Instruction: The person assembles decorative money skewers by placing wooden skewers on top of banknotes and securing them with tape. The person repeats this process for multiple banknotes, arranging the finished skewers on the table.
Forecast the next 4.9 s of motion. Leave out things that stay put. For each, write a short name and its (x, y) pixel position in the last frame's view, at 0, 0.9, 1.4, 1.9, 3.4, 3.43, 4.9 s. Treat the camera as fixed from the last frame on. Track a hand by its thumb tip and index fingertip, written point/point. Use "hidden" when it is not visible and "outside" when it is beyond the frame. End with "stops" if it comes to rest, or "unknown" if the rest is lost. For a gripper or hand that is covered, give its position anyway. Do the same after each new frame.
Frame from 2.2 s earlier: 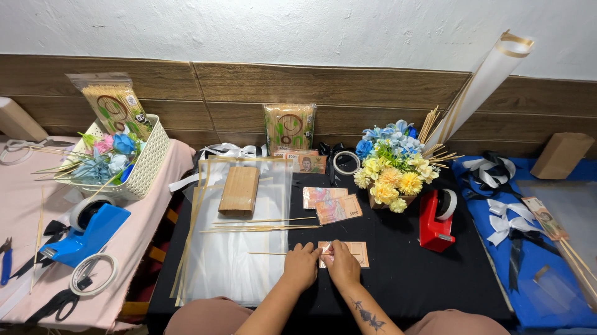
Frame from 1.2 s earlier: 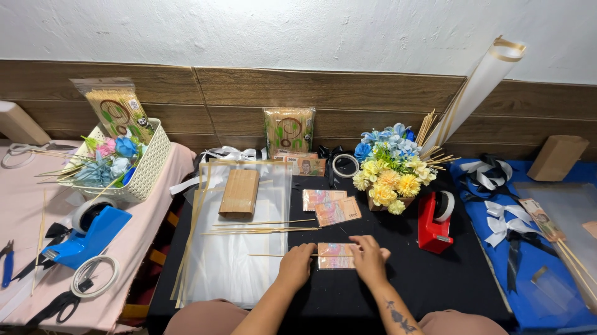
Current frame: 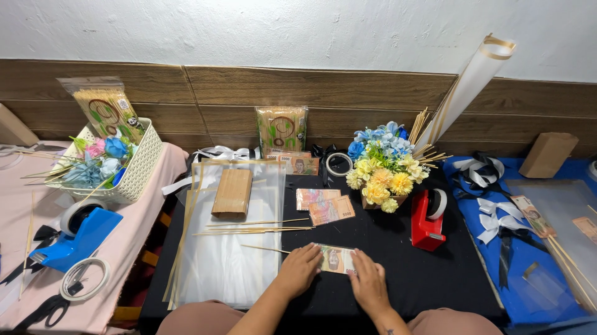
banknote in clear sleeve: (336, 260) (335, 259) (334, 259) (335, 268) (326, 206) (317, 194) (279, 190)
wooden skewer: (298, 253) (296, 254) (296, 254) (300, 254) (280, 223) (273, 217) (251, 218)
banknote in clear sleeve: (332, 210) (332, 210) (332, 210) (332, 210) (332, 210) (332, 210) (342, 251)
left hand: (319, 269)/(323, 253) (328, 287)/(318, 248) (319, 287)/(308, 238) (304, 269)/(315, 260) (265, 226)/(268, 226) (258, 224)/(261, 223) (268, 235)/(269, 236)
right hand: (350, 271)/(351, 254) (349, 273)/(356, 247) (355, 266)/(361, 246) (357, 271)/(352, 262) (397, 261)/(395, 255) (397, 262)/(394, 255) (352, 263)/(347, 253)

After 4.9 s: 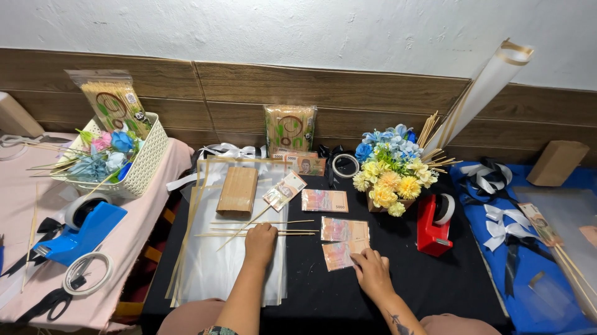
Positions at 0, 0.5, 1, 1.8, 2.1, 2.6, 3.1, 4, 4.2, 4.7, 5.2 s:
wooden skewer: (261, 234) (270, 238) (291, 261) (293, 262) (294, 261) stops
left hand: (271, 235)/(272, 236) (276, 241)/(281, 240) (308, 259)/(311, 262) (312, 263)/(312, 258) (302, 266)/(303, 254) (296, 261)/(301, 261) (296, 258)/(301, 260) (297, 264)/(306, 266) (303, 269)/(305, 272) (321, 273)/(321, 255) (330, 289)/(322, 258)
right hand: (355, 266)/(351, 256) (346, 278)/(346, 264) (350, 278)/(355, 262) (354, 276)/(352, 265) (353, 276)/(351, 266) (368, 271)/(364, 259) (361, 273)/(357, 265) (362, 274)/(355, 264) (361, 273)/(354, 266) (361, 273)/(354, 265) (379, 260)/(374, 253)

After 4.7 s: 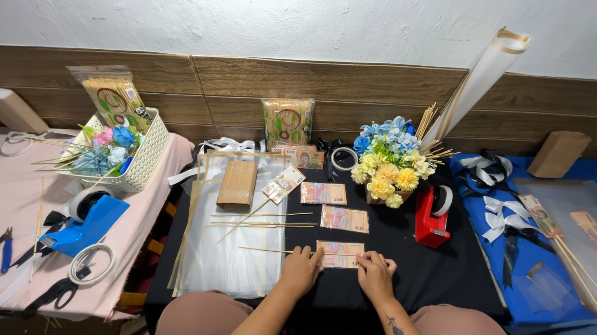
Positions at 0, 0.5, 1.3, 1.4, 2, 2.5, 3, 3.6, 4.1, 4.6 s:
left hand: (322, 266)/(321, 248) (331, 282)/(323, 251) stops
right hand: (361, 265)/(354, 258) (379, 253)/(374, 246) (439, 224)/(444, 227) (441, 222)/(447, 226) (441, 236)/(442, 241) (447, 254)/(434, 254) (369, 257)/(368, 250) (358, 254)/(363, 243) (357, 253)/(365, 244) (357, 253)/(367, 250)

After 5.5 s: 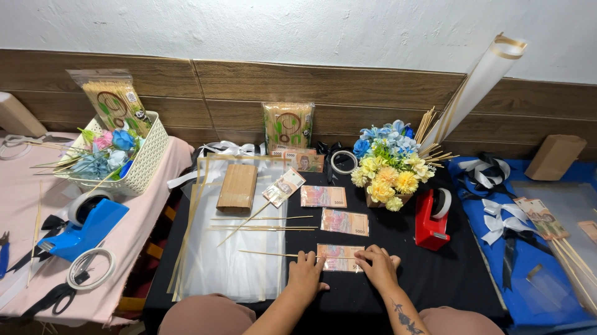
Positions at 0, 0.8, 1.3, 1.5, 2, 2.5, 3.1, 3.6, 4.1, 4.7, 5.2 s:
left hand: (330, 288)/(322, 256) (330, 289)/(323, 256) (329, 283)/(324, 253) (328, 283)/(317, 244) (321, 281)/(312, 256) (320, 281)/(312, 257) (315, 281)/(311, 259) (305, 275)/(310, 256) (308, 272)/(317, 252) (315, 271)/(318, 253) (317, 273)/(317, 252)
right hand: (357, 261)/(354, 256) (356, 259)/(354, 252) (460, 231)/(459, 227) (453, 230)/(446, 233) (446, 229)/(451, 234) (441, 240)/(443, 244) (424, 241)/(424, 248) (331, 258)/(339, 251) (323, 255)/(332, 252) (325, 256)/(329, 252) (320, 259)/(333, 259)

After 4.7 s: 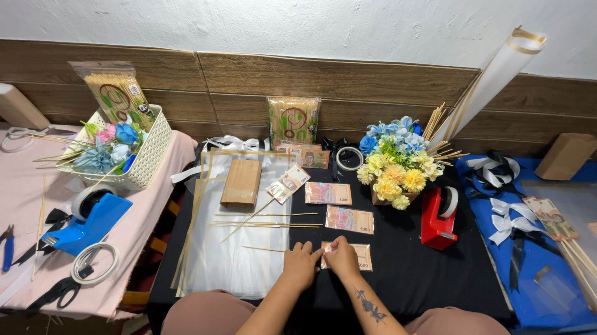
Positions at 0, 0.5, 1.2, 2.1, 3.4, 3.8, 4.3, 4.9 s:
banknote in clear sleeve: (346, 256) (346, 256) (346, 255) (345, 258) (340, 255) (348, 251) (347, 253) (339, 211)
wooden skewer: (303, 252) (302, 252) (303, 253) (304, 252) (297, 256) (306, 247) (305, 245) (293, 225)
left hand: (319, 268)/(321, 249) (320, 269)/(321, 249) (320, 277)/(322, 250) (307, 264)/(315, 248) (335, 287)/(332, 251) (302, 250)/(309, 246) (307, 257)/(320, 244) (286, 228)/(293, 225)
right hand: (329, 253)/(333, 249) (324, 256)/(336, 256) (324, 258)/(325, 259) (365, 259)/(361, 251) (337, 284)/(347, 251) (348, 269)/(347, 251) (353, 265)/(359, 246) (380, 256)/(395, 243)

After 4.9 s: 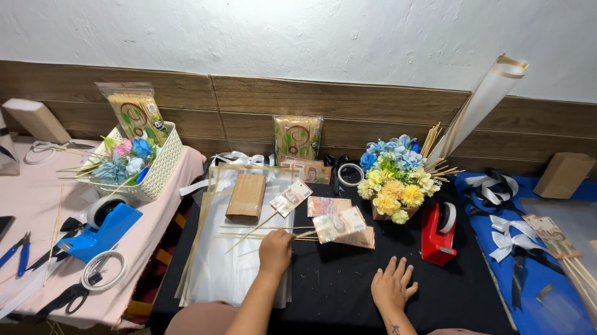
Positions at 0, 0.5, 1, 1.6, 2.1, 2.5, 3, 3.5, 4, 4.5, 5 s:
banknote in clear sleeve: (340, 224) (302, 200) stops
wooden skewer: (295, 236) (267, 216) (265, 220) stops
banknote in clear sleeve: (354, 237) (354, 237) (354, 245) (356, 251) (350, 264) stops
wooden skewer: hidden (271, 239) (268, 240) (274, 241) (289, 251) (305, 265) stops
left hand: (288, 241)/(295, 237) (269, 228)/(269, 222) (271, 243)/(275, 243) (274, 246)/(280, 243) (292, 253)/(298, 253) (309, 264)/(315, 267) (311, 263)/(316, 265) (315, 263)/(320, 264) (309, 271)/(315, 272) (312, 273)/(315, 274) (336, 288)/(330, 262)
right hand: (381, 270)/(395, 258) (381, 272)/(393, 255) (378, 275)/(365, 255) (379, 258)/(374, 258) (369, 272)/(366, 266) (361, 278)/(361, 268) (362, 275)/(361, 266) stops

